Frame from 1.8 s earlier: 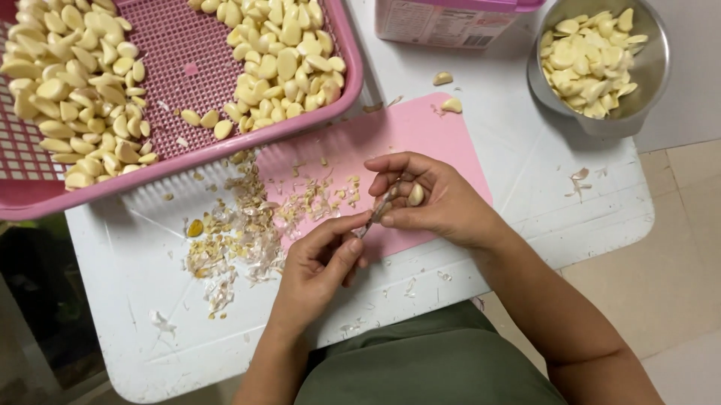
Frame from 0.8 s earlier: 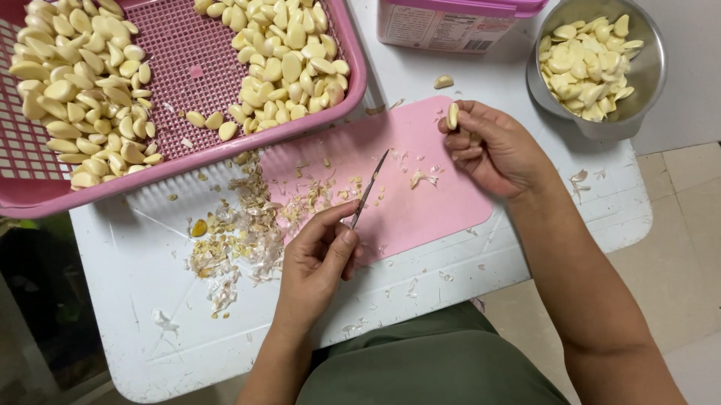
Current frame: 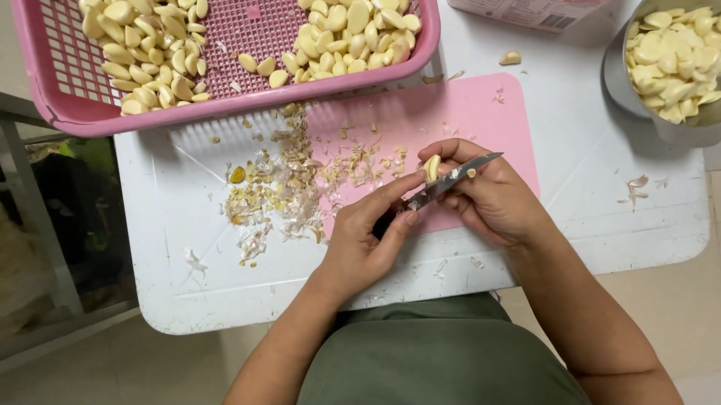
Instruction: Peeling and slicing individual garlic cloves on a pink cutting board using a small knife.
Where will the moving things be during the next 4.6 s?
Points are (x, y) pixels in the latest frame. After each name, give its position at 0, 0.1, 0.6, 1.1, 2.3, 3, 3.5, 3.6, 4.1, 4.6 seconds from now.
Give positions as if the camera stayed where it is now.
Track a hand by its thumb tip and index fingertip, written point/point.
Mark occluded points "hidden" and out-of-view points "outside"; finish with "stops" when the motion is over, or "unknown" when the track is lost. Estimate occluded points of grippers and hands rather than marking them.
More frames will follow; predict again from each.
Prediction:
handful of peeled garlic cloves: hidden hidden hidden hidden hidden hidden (454, 196) (454, 196) (449, 201) (441, 204)
peeled garlic clove: (431, 168) (432, 168) (432, 169) (428, 168) (420, 177) (435, 174) (432, 174) (431, 174) (426, 179) (422, 188)
right hand: (439, 167)/(424, 154) (437, 168)/(423, 153) (436, 173)/(424, 158) (433, 170)/(420, 152) (430, 191)/(422, 169) (443, 175)/(428, 160) (441, 174)/(423, 161) (441, 175)/(424, 161) (440, 186)/(427, 166) (432, 192)/(418, 171)

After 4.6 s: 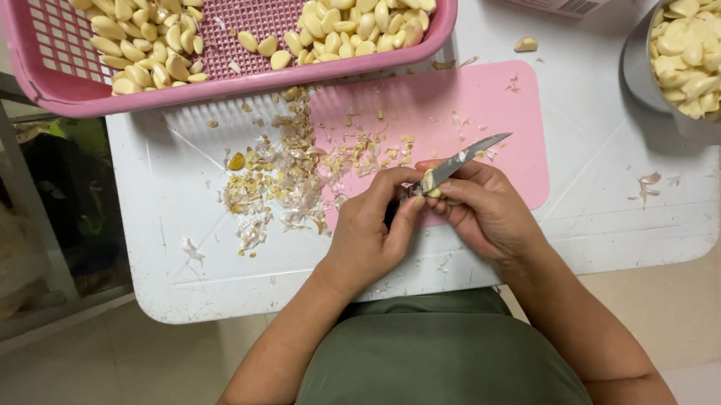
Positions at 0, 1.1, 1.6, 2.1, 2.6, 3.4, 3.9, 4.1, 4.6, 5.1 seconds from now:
small paring knife: (439, 173) (411, 145) (414, 151) (419, 162) (425, 172) (426, 170) (420, 169) (430, 172) (410, 156) (430, 173)
handful of peeled garlic cloves: (448, 198) (575, 69) (549, 51) (459, 164) (455, 169) (455, 170) (457, 169) (462, 170) (466, 167) (468, 170)
peeled garlic clove: (526, 44) (526, 44) (523, 47) (443, 145) (423, 162) (426, 161) (427, 162) stops
left hand: (422, 198)/(425, 175) (397, 182)/(399, 161) (398, 187)/(388, 147) (398, 195)/(402, 157) (405, 198)/(411, 153) (409, 196)/(419, 155) (401, 199)/(405, 153) (407, 199)/(415, 157) (389, 189)/(404, 157) (409, 198)/(422, 165)
right hand: (440, 185)/(426, 163) (556, 61)/(546, 45) (523, 47)/(527, 40) (455, 144)/(441, 132) (423, 174)/(421, 146) (427, 173)/(426, 147) (430, 169)/(432, 149) (430, 174)/(429, 147) (438, 167)/(435, 149) (426, 172)/(429, 148)

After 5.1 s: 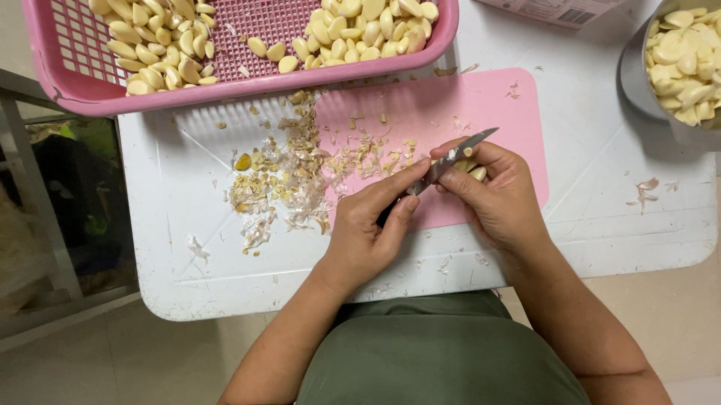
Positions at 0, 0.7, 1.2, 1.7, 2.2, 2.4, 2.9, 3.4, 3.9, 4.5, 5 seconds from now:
small paring knife: (435, 171) (438, 175) (429, 165) (427, 166) (434, 167) (431, 164) (406, 155) (415, 152) (404, 145) (440, 172) (441, 172)
handful of peeled garlic cloves: (471, 170) (470, 167) (461, 172) (457, 167) (464, 169) (462, 171) (450, 173) (452, 161) (446, 175) (442, 185) (438, 194)
peeled garlic clove: (436, 164) (434, 165) (429, 164) (424, 163) (426, 163) (422, 163) (419, 168) (432, 155) (433, 150) (432, 152) (429, 157)
left hand: (414, 196)/(427, 163) (414, 201)/(422, 159) (408, 193)/(417, 159) (410, 196)/(414, 155) (412, 199)/(417, 158) (408, 196)/(413, 157) (392, 183)/(404, 158) (396, 186)/(401, 149) (389, 179)/(389, 158) (416, 198)/(418, 154) (419, 197)/(426, 163)
right hand: (431, 172)/(433, 149) (439, 180)/(449, 144) (425, 184)/(445, 149) (432, 172)/(445, 138) (430, 180)/(449, 141) (427, 181)/(448, 144) (419, 181)/(439, 146) (441, 165)/(443, 140) (444, 150)/(422, 133) (442, 153)/(421, 140) (439, 159)/(420, 152)

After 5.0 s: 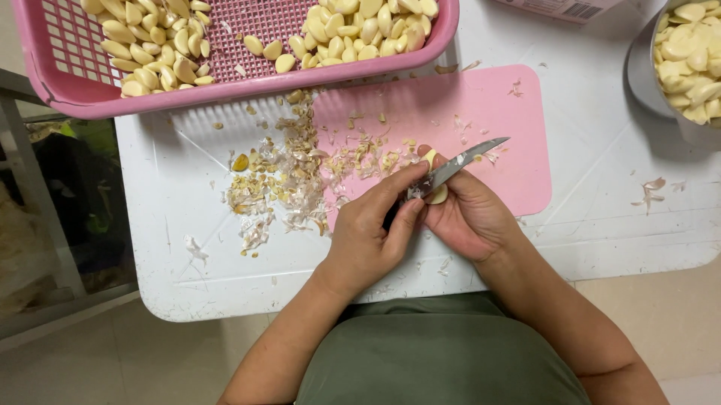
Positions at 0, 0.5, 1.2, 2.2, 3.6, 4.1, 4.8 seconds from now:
small paring knife: (440, 174) (429, 162) (433, 172) (422, 163) (435, 176) stops
left hand: (419, 200)/(425, 165) (407, 192)/(413, 166) (414, 196)/(417, 153) (402, 190)/(415, 155) (414, 200)/(425, 155) stops
right hand: (439, 159)/(420, 152) (424, 169)/(417, 155) (430, 172)/(423, 142) (432, 163)/(422, 140) (444, 159)/(434, 139) stops

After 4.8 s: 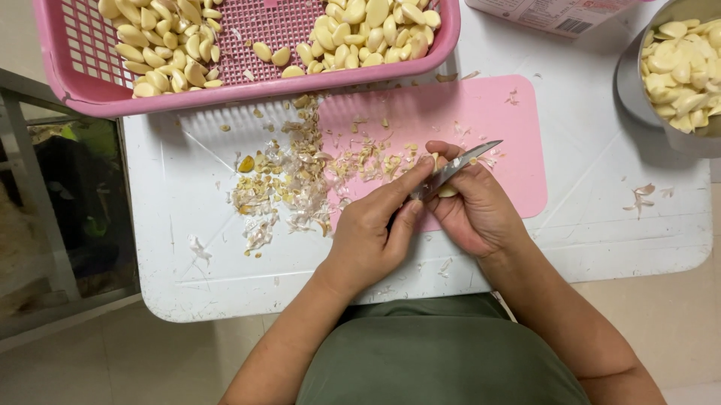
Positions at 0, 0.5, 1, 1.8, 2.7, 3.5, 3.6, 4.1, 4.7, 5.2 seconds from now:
small paring knife: (442, 175) (413, 157) (438, 176) (421, 164) (414, 155) (419, 162) (406, 155) (386, 167) (324, 190) (281, 209)
handful of peeled garlic cloves: (447, 191) (448, 191) (461, 169) (449, 188) (450, 170) (462, 174) (464, 172) (471, 71) hidden hidden
peeled garlic clove: (435, 160) (432, 166) (438, 162) (434, 164) (430, 167) (432, 168) (435, 165) (452, 45) hidden hidden
left hand: (417, 201)/(433, 163) (393, 187)/(409, 150) (417, 199)/(434, 162) (402, 193)/(413, 157) (393, 184)/(410, 145) (399, 185)/(420, 150) (385, 184)/(402, 150) (376, 190)/(384, 153) (313, 227)/(313, 184) (278, 237)/(261, 201)
right hand: (442, 165)/(434, 147) (441, 167)/(430, 146) (439, 173)/(438, 148) (446, 165)/(437, 144) (435, 171)/(435, 155) (435, 172)/(447, 137) (435, 169)/(443, 134) (474, 37)/(456, 20) (354, 31)/(348, 28) (243, 55)/(237, 53)

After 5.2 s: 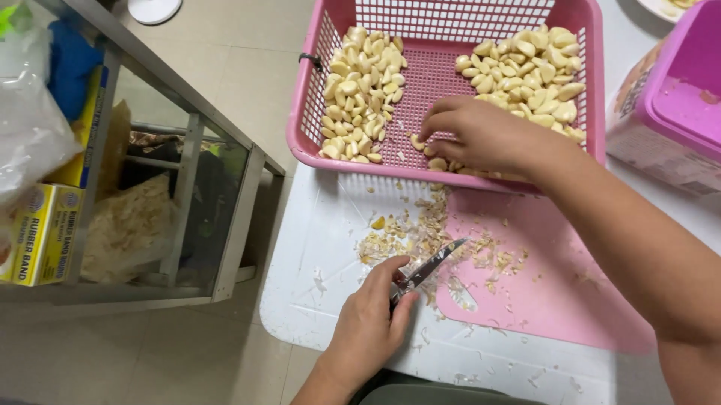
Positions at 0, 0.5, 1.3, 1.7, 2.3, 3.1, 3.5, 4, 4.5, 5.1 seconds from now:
small paring knife: (421, 272) (384, 261) (396, 247) (567, 290) (464, 269) (393, 279) (410, 311) (390, 299) (399, 292) (438, 313)
garlic skins and trimmings: (421, 240) (421, 240) (421, 240) (421, 240) (413, 248) (407, 256) (419, 257) (419, 252) (407, 253) (421, 266)
left hand: (413, 295)/(406, 260) (378, 287)/(374, 257) (384, 287)/(385, 264) (507, 330)/(553, 291) (450, 317)/(456, 272) (377, 326)/(386, 279) (392, 356)/(401, 314) (375, 349)/(378, 305) (385, 339)/(386, 296) (419, 347)/(429, 305)
right hand: (429, 150)/(420, 146) (438, 153)/(449, 150) (463, 152)/(452, 139) (665, 207)/(669, 202) (616, 260)/(635, 228) (412, 276)/(424, 221) (560, 321)/(607, 282) (449, 277)/(471, 219) (407, 274)/(427, 218) (504, 284)/(490, 258)

